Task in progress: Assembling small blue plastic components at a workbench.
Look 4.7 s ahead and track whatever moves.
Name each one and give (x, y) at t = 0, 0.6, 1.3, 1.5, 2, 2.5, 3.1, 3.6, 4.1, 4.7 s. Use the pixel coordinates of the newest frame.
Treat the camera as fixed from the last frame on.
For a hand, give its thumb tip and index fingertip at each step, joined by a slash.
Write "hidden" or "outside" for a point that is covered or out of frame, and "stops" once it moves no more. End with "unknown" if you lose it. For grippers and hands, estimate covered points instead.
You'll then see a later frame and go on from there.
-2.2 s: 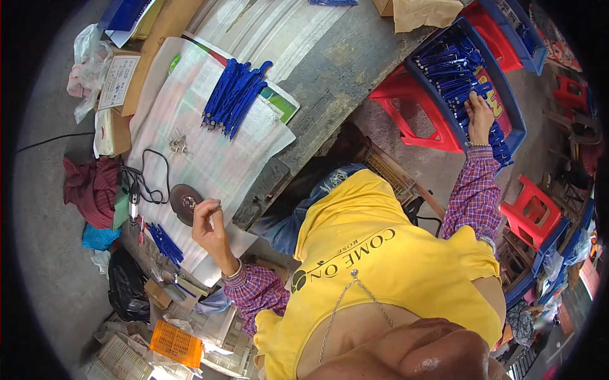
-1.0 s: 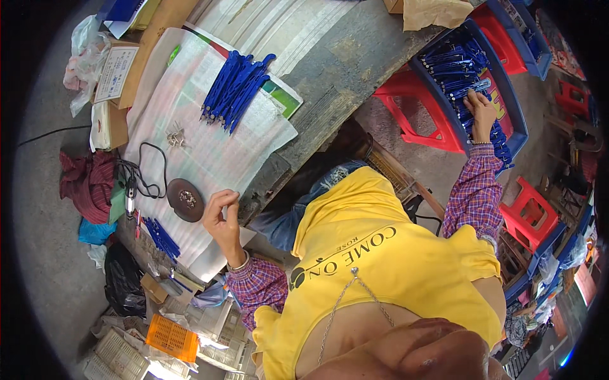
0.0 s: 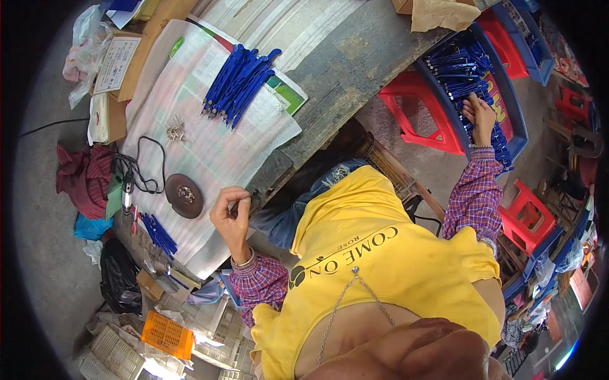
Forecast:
left hand: (244, 197)/(243, 196) (243, 190)/(245, 172) (261, 205)/(261, 202) (234, 212)/(235, 208) (177, 244)/(168, 245) (168, 238)/(161, 236) (165, 233)/(159, 232) (172, 221)/(165, 220) (170, 226)/(166, 227) (178, 228)/(174, 222)
right hand: (472, 94)/(468, 97) (365, 125)/(359, 125) (312, 166)/(307, 162) (279, 176)/(273, 172) (267, 184)/(257, 194) (261, 188)/(251, 198) (261, 186)/(249, 195) (241, 164)/(253, 176) (252, 136)/(269, 155) (254, 135)/(270, 155)

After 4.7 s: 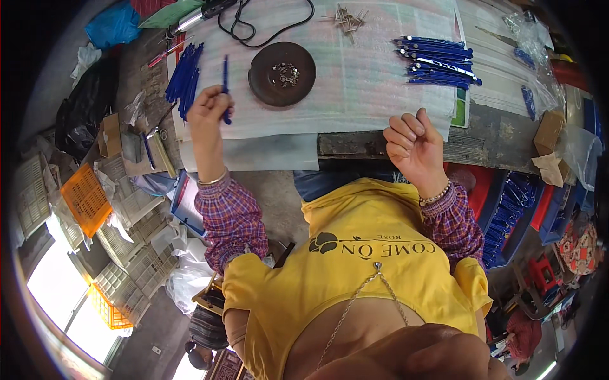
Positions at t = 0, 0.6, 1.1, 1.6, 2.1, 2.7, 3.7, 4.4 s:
blue plastic strip: (226, 88) (359, 129) (372, 137) (373, 144) (367, 127) (321, 133) (343, 134) (347, 139)
small metal cross-shaped pin tool: hidden hidden hidden hidden hidden (357, 22) (364, 125) (358, 144)
left hand: (223, 97)/(222, 88) (347, 140)/(350, 130) (359, 147)/(364, 137) (363, 151)/(368, 147) (337, 139)/(354, 129) (307, 123)/(313, 109) (339, 129)/(340, 115) (347, 145)/(343, 130)
right hand: (421, 107)/(423, 135) (402, 121)/(388, 114) (394, 128)/(389, 118) (399, 128)/(391, 123) (409, 120)/(397, 114) (380, 28)/(365, 15) (370, 129)/(365, 121) (361, 151)/(358, 137)

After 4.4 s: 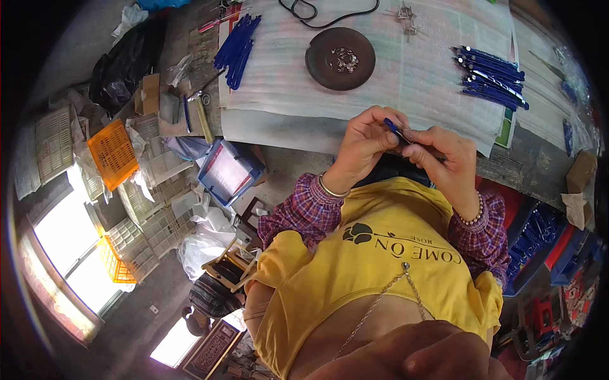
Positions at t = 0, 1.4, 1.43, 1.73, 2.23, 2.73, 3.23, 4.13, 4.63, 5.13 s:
blue plastic strip: (399, 134) (403, 137) (403, 138) (410, 135) (410, 155) (430, 165) (431, 159) (446, 140) (431, 137) (443, 144)
small metal cross-shaped pin tool: (407, 141) (412, 131) (413, 131) (418, 129) (418, 132) hidden hidden hidden (446, 121) hidden
left hand: (396, 140)/(395, 125) (404, 131)/(403, 121) (404, 132)/(404, 121) (410, 137)/(407, 110) (407, 161)/(412, 130) (410, 149)/(409, 138) (415, 148)/(417, 137) (433, 146)/(435, 132) (433, 148)/(426, 162) (432, 154)/(443, 159)
right hand: (409, 148)/(409, 134) (418, 134)/(416, 129) (419, 134)/(417, 130) (427, 131)/(426, 125) (423, 136)/(423, 130) (421, 142)/(421, 137) (425, 140)/(425, 135) (450, 144)/(451, 139) (450, 127)/(451, 120) (446, 136)/(447, 128)

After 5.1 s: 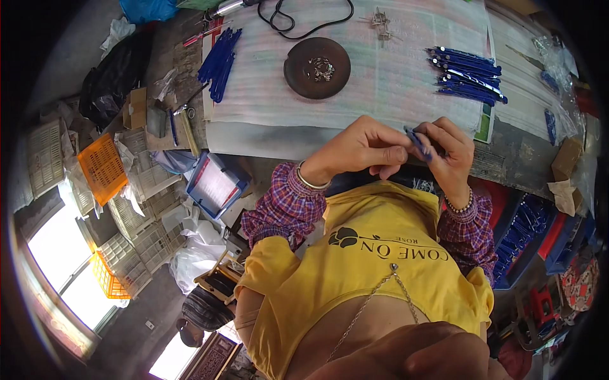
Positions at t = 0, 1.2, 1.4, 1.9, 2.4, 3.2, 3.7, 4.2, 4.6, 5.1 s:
blue plastic strip: (420, 144) (420, 151) (428, 147) (432, 108) (437, 128) (435, 148) (430, 109) (427, 124) (439, 151) (447, 171)
small metal cross-shaped pin tool: hidden (430, 123) (432, 126) (438, 134) (440, 129) (442, 122) (440, 133) hidden hidden hidden
left hand: (408, 155)/(420, 159) (416, 161)/(420, 162) (420, 155)/(428, 155) (429, 107)/(437, 104) (424, 137)/(430, 125) (428, 167)/(433, 167) (429, 116)/(443, 115) (411, 130)/(427, 130) (427, 179)/(445, 199) (445, 167)/(461, 174)
right hand: (423, 136)/(423, 128) (437, 129)/(437, 121) (433, 132)/(433, 124) (440, 136)/(438, 131) (456, 131)/(454, 124) (444, 126)/(445, 119) (443, 137)/(443, 131) (448, 141)/(447, 135) (449, 134)/(451, 124) (452, 142)/(454, 134)

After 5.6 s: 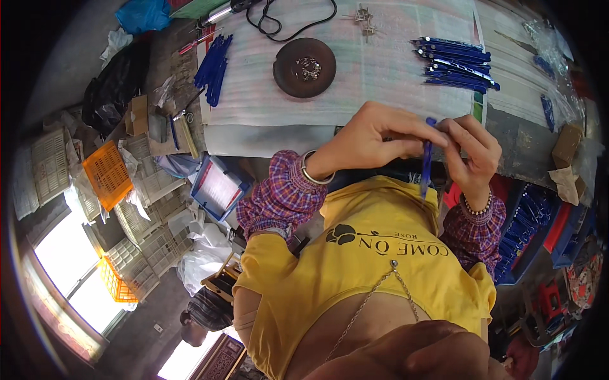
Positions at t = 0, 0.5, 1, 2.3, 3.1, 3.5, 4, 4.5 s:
blue plastic strip: (427, 157) (411, 123) (407, 115) (392, 127) (385, 123) (383, 123) (383, 125) (385, 129)
small metal cross-shaped pin tool: hidden (421, 126) (415, 123) (401, 133) (393, 133) (397, 130) (403, 124) (394, 136)
left hand: (423, 140)/(435, 138) (409, 132)/(405, 108) (405, 127)/(403, 110) (388, 127)/(388, 118) (385, 131)/(383, 117) (383, 127)/(382, 113) (383, 130)/(382, 118) (386, 136)/(383, 123)
right hand: (445, 134)/(444, 123) (429, 122)/(418, 115) (421, 126)/(415, 112) (409, 141)/(406, 128) (396, 146)/(393, 135) (404, 135)/(400, 121) (411, 132)/(406, 116) (399, 145)/(395, 132)

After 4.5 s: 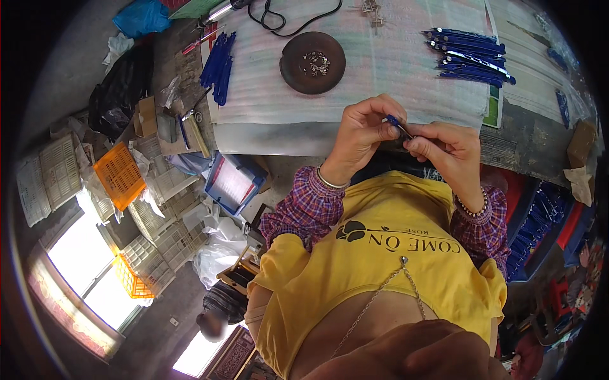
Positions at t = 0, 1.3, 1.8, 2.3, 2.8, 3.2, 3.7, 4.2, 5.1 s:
blue plastic strip: (398, 127) (408, 139) (409, 120) (427, 146) (433, 127) (442, 107) (444, 138) (422, 128) (413, 132)
small metal cross-shaped pin tool: (407, 134) (421, 115) (429, 119) (437, 124) (444, 123) (450, 121) (458, 119) (435, 138) (427, 145)
blue plastic strip: hidden hidden hidden hidden hidden hidden hidden (472, 80) (466, 92)
left hand: (399, 134)/(395, 120) (407, 127)/(416, 122) (402, 150)/(419, 150) (410, 166)/(428, 157) (418, 125)/(432, 115) (427, 141)/(447, 136) (432, 167)/(433, 165) (421, 139)/(422, 118) (417, 141)/(417, 131)
right hand: (413, 143)/(408, 130) (428, 121)/(428, 116) (427, 142)/(426, 133) (445, 131)/(444, 123) (450, 136)/(448, 127) (445, 131)/(443, 123) (459, 122)/(458, 114) (450, 121)/(448, 110) (478, 96)/(477, 83)

